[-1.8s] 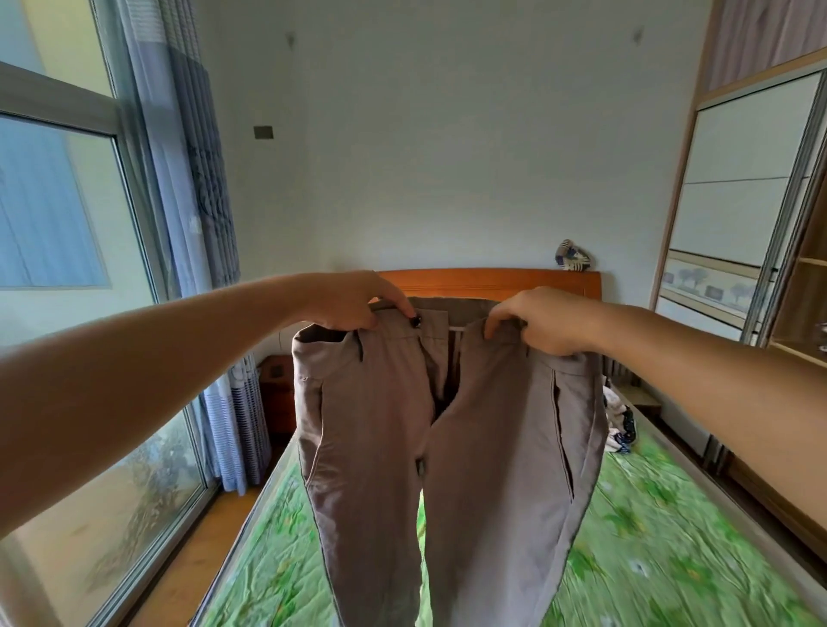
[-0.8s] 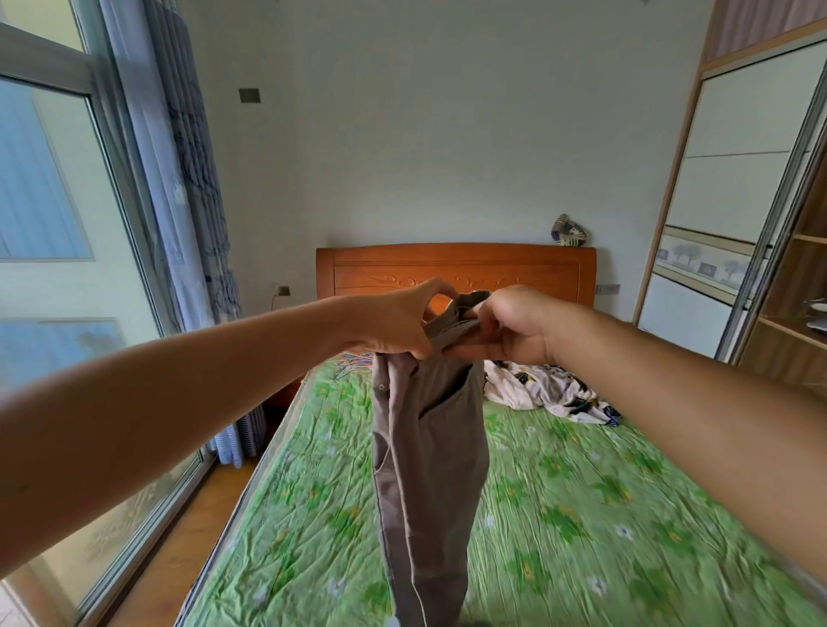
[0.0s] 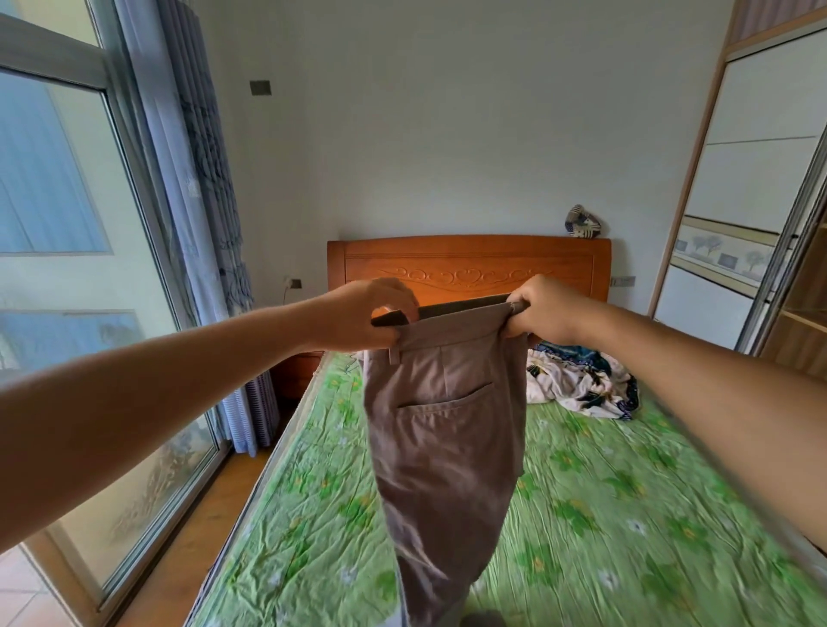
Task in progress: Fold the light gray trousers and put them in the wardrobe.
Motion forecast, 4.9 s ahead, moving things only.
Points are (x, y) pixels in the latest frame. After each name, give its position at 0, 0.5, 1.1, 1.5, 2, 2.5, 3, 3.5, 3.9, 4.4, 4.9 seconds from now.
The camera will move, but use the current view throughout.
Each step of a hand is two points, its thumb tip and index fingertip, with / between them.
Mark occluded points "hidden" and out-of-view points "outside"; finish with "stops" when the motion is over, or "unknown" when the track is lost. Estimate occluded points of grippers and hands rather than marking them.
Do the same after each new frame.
light gray trousers: (443, 446) (480, 440) (457, 426) (425, 426) (376, 411) (347, 394) (348, 349) (386, 347) (430, 357) (514, 365) (474, 347)
left hand: (396, 336)/(418, 323) (408, 364)/(406, 357) (416, 295)/(408, 298) (385, 287)/(385, 294) (348, 281)/(348, 287) (309, 284)/(300, 285) (303, 213)/(309, 196) (342, 194)/(349, 181) (431, 245)/(450, 165) (514, 225)/(507, 200) (490, 203)/(477, 178)
right hand: (508, 336)/(510, 336) (533, 319)/(529, 324) (523, 314)/(519, 298) (475, 342)/(454, 300) (416, 339)/(393, 321) (390, 290)/(403, 304) (425, 213)/(401, 188) (456, 270)/(459, 241) (447, 251)/(446, 237) (596, 383)/(591, 378) (562, 370)/(550, 375)

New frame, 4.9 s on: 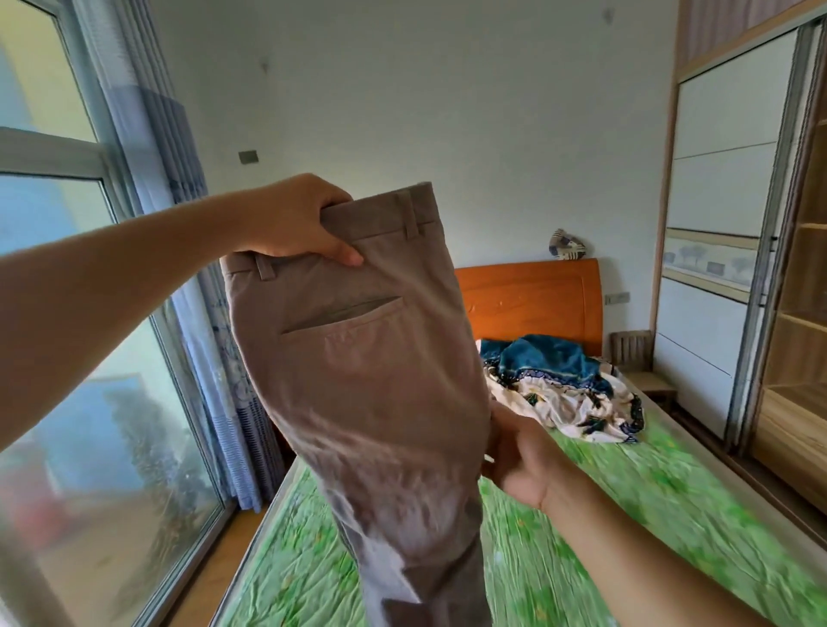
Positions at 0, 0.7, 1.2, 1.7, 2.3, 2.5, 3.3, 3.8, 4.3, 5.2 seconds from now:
light gray trousers: (377, 394) (383, 387) (354, 404) (354, 408) (382, 414) (369, 390) (360, 417) (403, 561) (424, 542) outside
left hand: (366, 262)/(354, 241) (352, 250)/(343, 229) (351, 262)/(341, 244) (331, 264)/(325, 242) (262, 300)/(269, 271) (239, 233)/(252, 207) (265, 249)/(269, 234) (352, 462)/(352, 452) (390, 447)/(382, 427) outside
right hand: (480, 407)/(471, 413) (416, 338)/(426, 301) (410, 386)/(413, 336) (412, 359)/(401, 333) (406, 265)/(401, 248) (414, 214)/(406, 195) (416, 242)/(411, 234) (432, 453)/(445, 458) (442, 431)/(454, 419) outside

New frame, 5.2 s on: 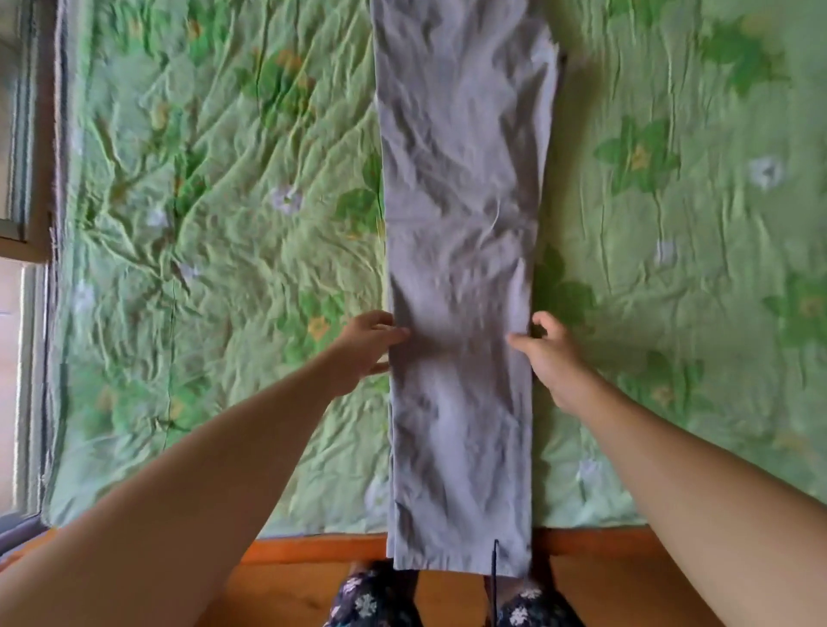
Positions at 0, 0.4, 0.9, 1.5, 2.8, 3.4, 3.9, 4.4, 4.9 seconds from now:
light gray trousers: (460, 246) (461, 308) (467, 370) (463, 336) (461, 163) (462, 126) (463, 149) (461, 169) (458, 168)
left hand: (408, 334)/(404, 330) (423, 433)/(421, 424) (424, 497)/(414, 510) (442, 433)/(434, 386) (428, 148)/(416, 132) (425, 4)/outside (426, 69)/(404, 34) (403, 126)/(385, 87) (402, 127)/(387, 90)
right hand: (501, 334)/(512, 321) (486, 436)/(504, 433) (506, 497)/(517, 503) (481, 431)/(486, 385) (468, 133)/(479, 107) (456, 2)/outside (465, 43)/(480, 12) (546, 88)/(555, 48) (548, 87)/(549, 46)

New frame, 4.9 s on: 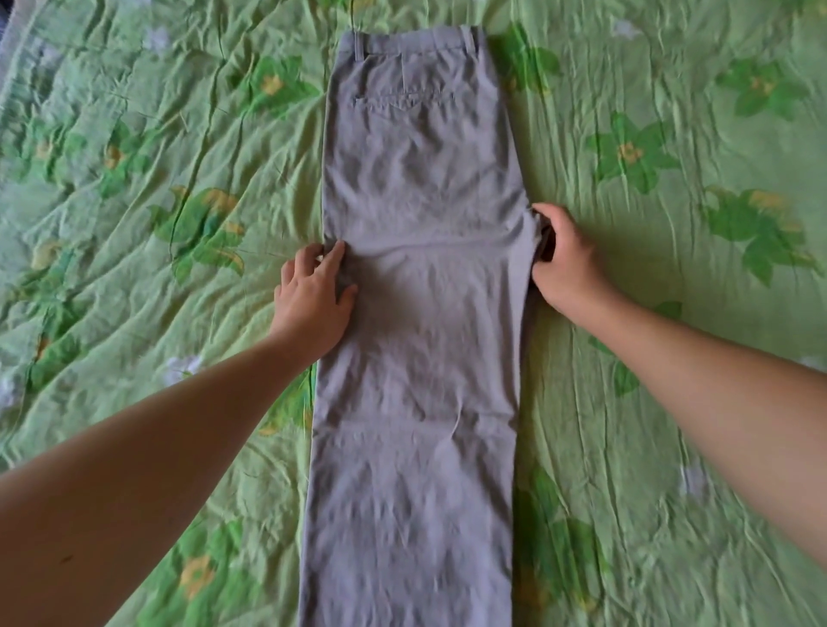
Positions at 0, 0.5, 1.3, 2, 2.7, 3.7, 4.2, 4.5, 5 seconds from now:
light gray trousers: (420, 336) (421, 348) (413, 517) (406, 557) (403, 482) (413, 413) (415, 299) (414, 309) (418, 334)
left hand: (352, 285)/(338, 241) (360, 292)/(342, 236) outside outside (322, 604)/(332, 570) (331, 512)/(342, 480) (349, 450)/(352, 431) (336, 493)/(341, 475) (332, 536)/(340, 526)
right hand: (530, 254)/(531, 209) (529, 239)/(534, 205) outside outside outside (474, 502)/(459, 489) (461, 440)/(458, 436) (470, 486)/(465, 459) (487, 515)/(480, 491)

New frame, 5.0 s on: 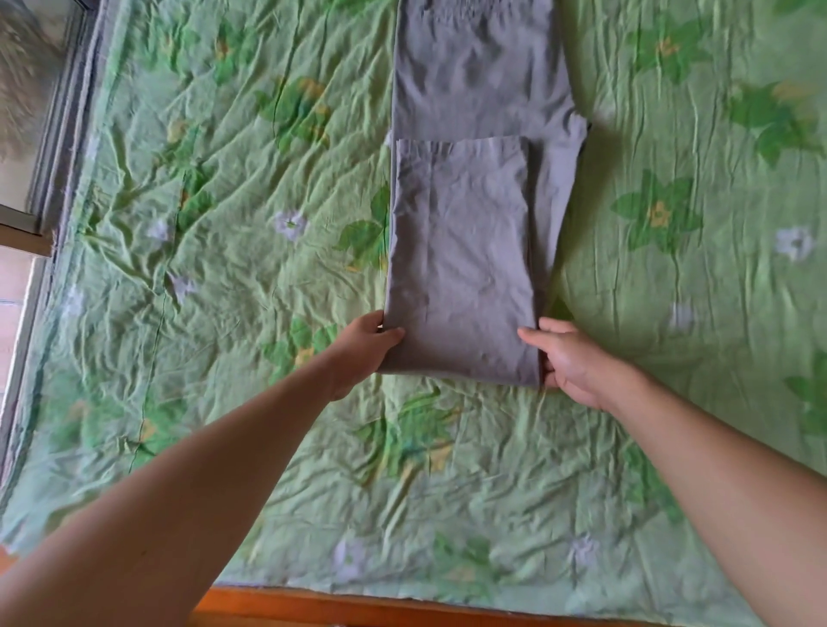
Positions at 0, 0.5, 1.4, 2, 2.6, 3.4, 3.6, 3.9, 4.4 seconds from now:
light gray trousers: (474, 187) (471, 213) (470, 178) (473, 232) (468, 289) (474, 281) (476, 279) (471, 272) (475, 266)
left hand: (405, 332)/(408, 332) (406, 278)/(410, 281) (402, 268)/(408, 266) (395, 382)/(406, 377) (393, 276)/(388, 261) (396, 137)/(385, 104) (437, 150)/(433, 101) (449, 212)/(443, 161) (432, 372)/(420, 318)
right hand: (517, 331)/(512, 322) (493, 264)/(515, 257) (515, 245)/(512, 250) (520, 385)/(520, 380) (497, 288)/(504, 295) (512, 120)/(527, 103) (473, 145)/(487, 106) (457, 208)/(471, 161) (469, 378)/(473, 320)

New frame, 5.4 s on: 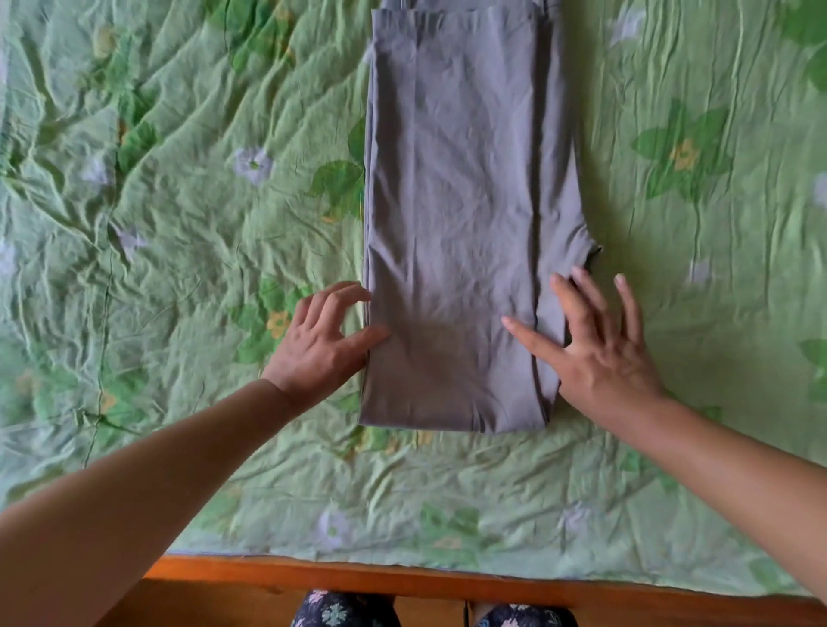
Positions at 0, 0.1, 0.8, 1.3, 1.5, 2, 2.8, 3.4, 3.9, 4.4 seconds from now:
light gray trousers: (468, 220) (468, 218) (471, 141) (468, 167) (469, 249) (482, 229) (476, 217) (477, 233) outside (491, 201)
left hand: (374, 345)/(383, 324) (377, 337)/(380, 319) (391, 223)/(392, 196) (380, 230)/(384, 220) (384, 310)/(386, 298) (378, 196)/(387, 182) (423, 265)/(413, 218) (431, 154)/(426, 115) outside (419, 258)/(418, 224)
right hand: (575, 341)/(517, 312) (570, 351)/(516, 329) (525, 218)/(525, 198) (525, 234)/(510, 242) (528, 326)/(514, 333) (557, 204)/(552, 196) (497, 281)/(521, 221) (514, 164)/(546, 131) outside (516, 280)/(532, 265)

